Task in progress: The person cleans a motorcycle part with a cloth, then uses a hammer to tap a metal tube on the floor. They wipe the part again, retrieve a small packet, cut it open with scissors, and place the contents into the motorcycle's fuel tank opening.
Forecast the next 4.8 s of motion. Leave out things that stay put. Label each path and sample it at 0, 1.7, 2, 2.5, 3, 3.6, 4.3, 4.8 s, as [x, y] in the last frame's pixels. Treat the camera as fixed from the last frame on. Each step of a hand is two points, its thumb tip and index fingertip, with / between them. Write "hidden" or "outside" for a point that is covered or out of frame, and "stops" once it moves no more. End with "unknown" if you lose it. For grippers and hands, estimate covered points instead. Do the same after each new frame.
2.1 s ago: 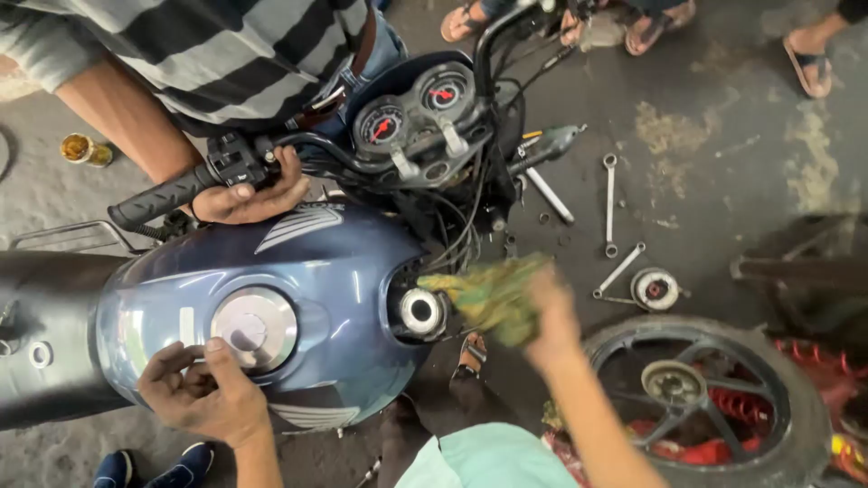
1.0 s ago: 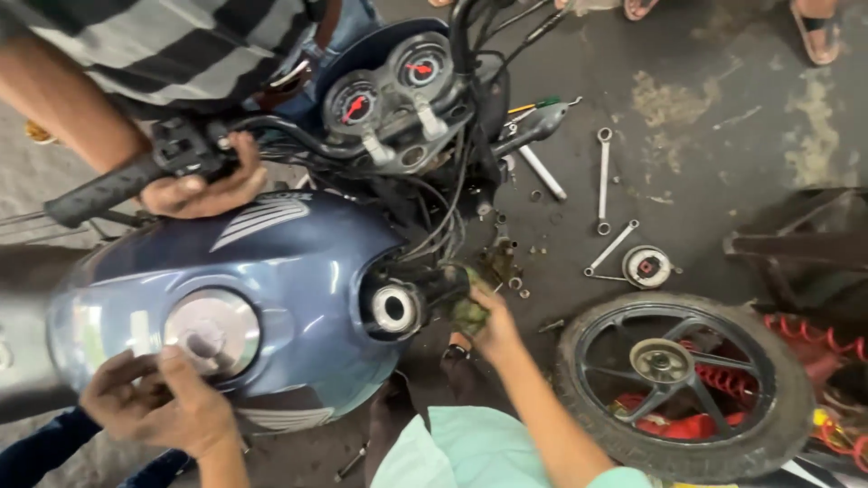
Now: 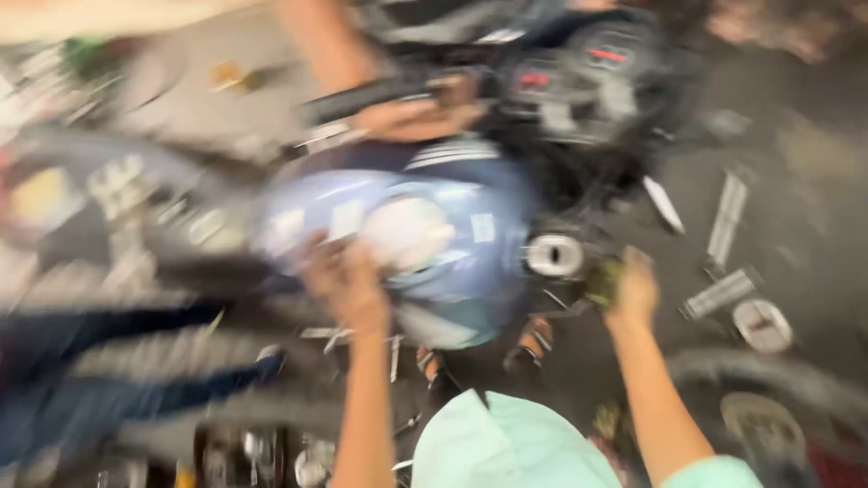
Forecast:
green-yellow cloth rag: [604, 282] hidden [109, 291] outside outside [34, 270] [13, 296] [13, 291]
red plastic parts packet: hidden outside outside outside outside [32, 186] [18, 242] [9, 231]
left hand: [356, 247]/[322, 233] [106, 279]/[161, 267] [103, 296]/[103, 280] outside outside outside/[42, 221] outside/[28, 250] outside/[31, 247]

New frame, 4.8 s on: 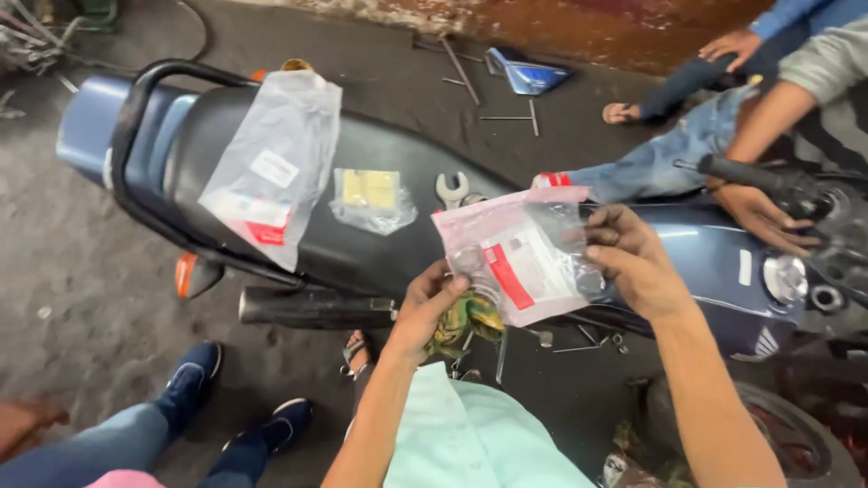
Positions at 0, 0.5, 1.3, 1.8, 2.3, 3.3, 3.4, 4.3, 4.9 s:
green-yellow cloth rag: [465, 323] [482, 346] [502, 311] [482, 332] [418, 383] [631, 466] [615, 467] [471, 305] [516, 300]
red plastic parts packet: [522, 258] [551, 293] [545, 257] [621, 217] [511, 237] [571, 271] [571, 271] [515, 237] [553, 235]
shiny steel bearing ring: hidden hidden hidden hidden hidden outside outside [572, 249] hidden
left hand: [466, 288]/[473, 274] [489, 299]/[496, 289] [500, 272]/[510, 261] [489, 301]/[488, 284] [418, 349]/[430, 341] [645, 429]/[644, 410] [620, 425]/[617, 407] [493, 265]/[484, 249] [536, 262]/[547, 255]
right hand: [587, 265]/[588, 240] [575, 309]/[562, 281] [576, 254]/[569, 237] [609, 218]/[612, 211] [549, 245]/[542, 240] outside [691, 479]/[677, 452] [569, 248]/[571, 240] [560, 253]/[558, 244]

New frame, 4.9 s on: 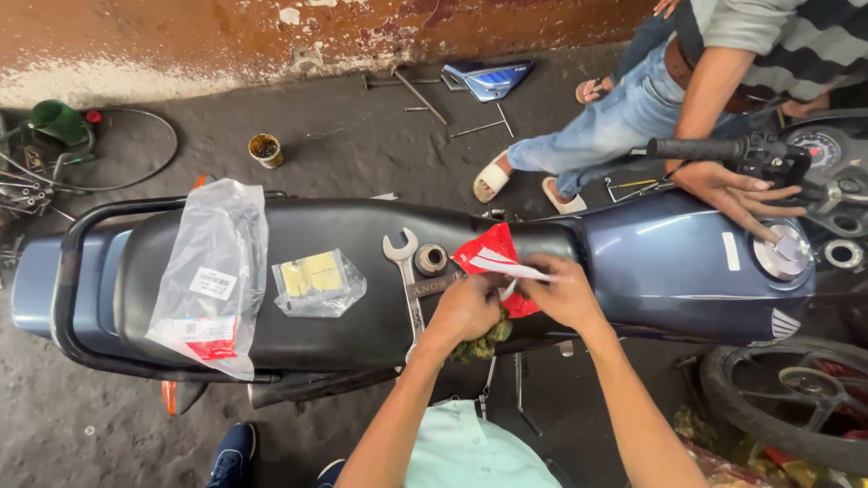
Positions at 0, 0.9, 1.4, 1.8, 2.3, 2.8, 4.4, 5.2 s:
green-yellow cloth rag: [481, 342] [460, 347] [375, 395] [514, 412] outside outside hidden [624, 344]
red plastic parts packet: [499, 268] [500, 288] [446, 288] [446, 288] [446, 288] hidden hidden hidden
shiny steel bearing ring: hidden hidden [536, 272] [549, 292] outside outside [744, 301] [657, 284]
left hand: [493, 297]/[505, 285] [454, 281]/[462, 277] [356, 340]/[365, 339] [507, 362]/[502, 350] outside/[809, 481] outside unknown
right hand: [516, 282]/[514, 271] [514, 287]/[517, 278] [537, 295]/[563, 262] [549, 304]/[556, 274] outside/[857, 476] outside [773, 302]/[773, 296] [685, 290]/[685, 274]

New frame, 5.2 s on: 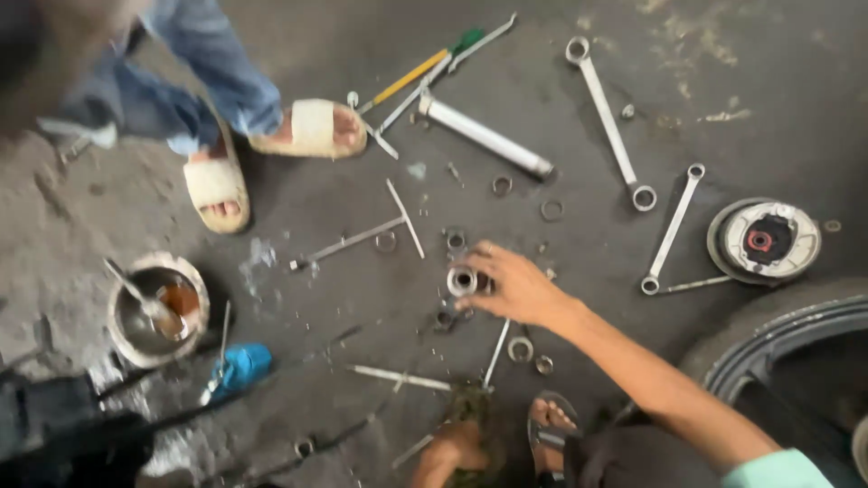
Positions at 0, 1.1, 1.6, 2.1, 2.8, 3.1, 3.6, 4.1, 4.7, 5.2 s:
green-yellow cloth rag: [469, 413] [437, 297] [506, 281] [393, 326] [415, 328] [413, 324] [419, 331] [431, 327] [419, 335] [419, 333]
shiny steel bearing ring: [462, 282] [465, 263] [465, 263] [465, 263] [465, 263] hidden hidden hidden hidden hidden
thick metal tube: [486, 137] [545, 85] [582, 244] [395, 261] [426, 265] [426, 270] [419, 270] [421, 277] stops
dark-handled hammer: hidden hidden [611, 415] [611, 415] [621, 436] [592, 423] [503, 177] [492, 288] [477, 234] [591, 221]
left hand: [482, 445]/[473, 420] [445, 239]/[387, 198] [606, 186]/[559, 186] [454, 211]/[416, 184] [465, 252]/[441, 235] [466, 273]/[446, 254] [466, 263]/[453, 241] [467, 272]/[457, 246] stops
right hand: [460, 307]/[454, 263] [513, 101]/[543, 68] unknown

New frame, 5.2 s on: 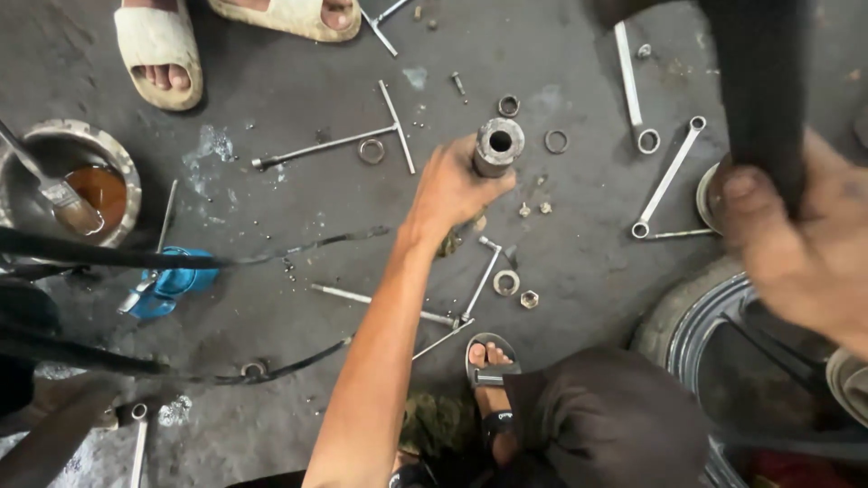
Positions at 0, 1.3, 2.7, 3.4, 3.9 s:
dark-handled hammer: [753, 75] [598, 121] [584, 166] [637, 152] [568, 157]
right hand: [715, 189]/[723, 187] [630, 216]/[655, 198] [661, 234]/[682, 214] [654, 247]/[669, 208] [628, 218]/[651, 193]

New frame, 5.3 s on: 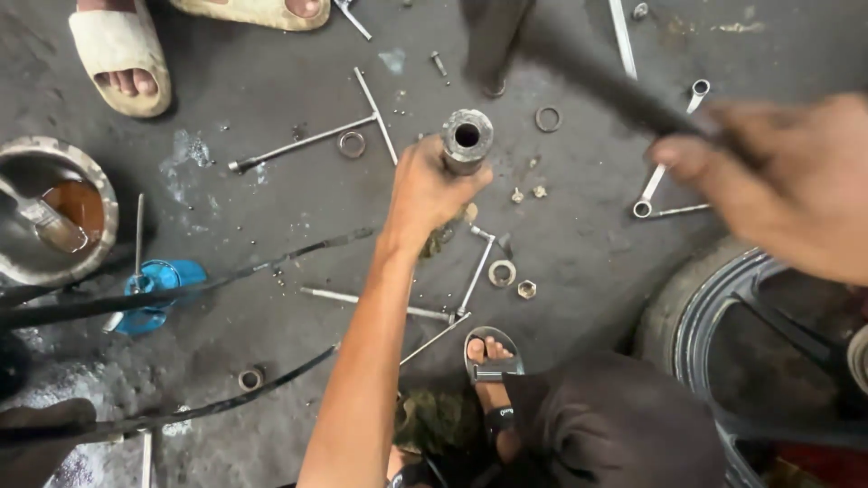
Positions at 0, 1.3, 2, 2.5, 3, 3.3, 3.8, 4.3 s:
dark-handled hammer: [597, 84] [609, 46] [545, 97] [553, 130] [715, 52] [566, 138] [575, 121] [755, 52]
right hand: [674, 157]/[704, 161] [672, 133]/[693, 127] [600, 158]/[647, 175] [632, 197]/[662, 193] [636, 185]/[681, 199] [646, 205]/[684, 205] [650, 179]/[689, 185] [637, 197]/[672, 214]

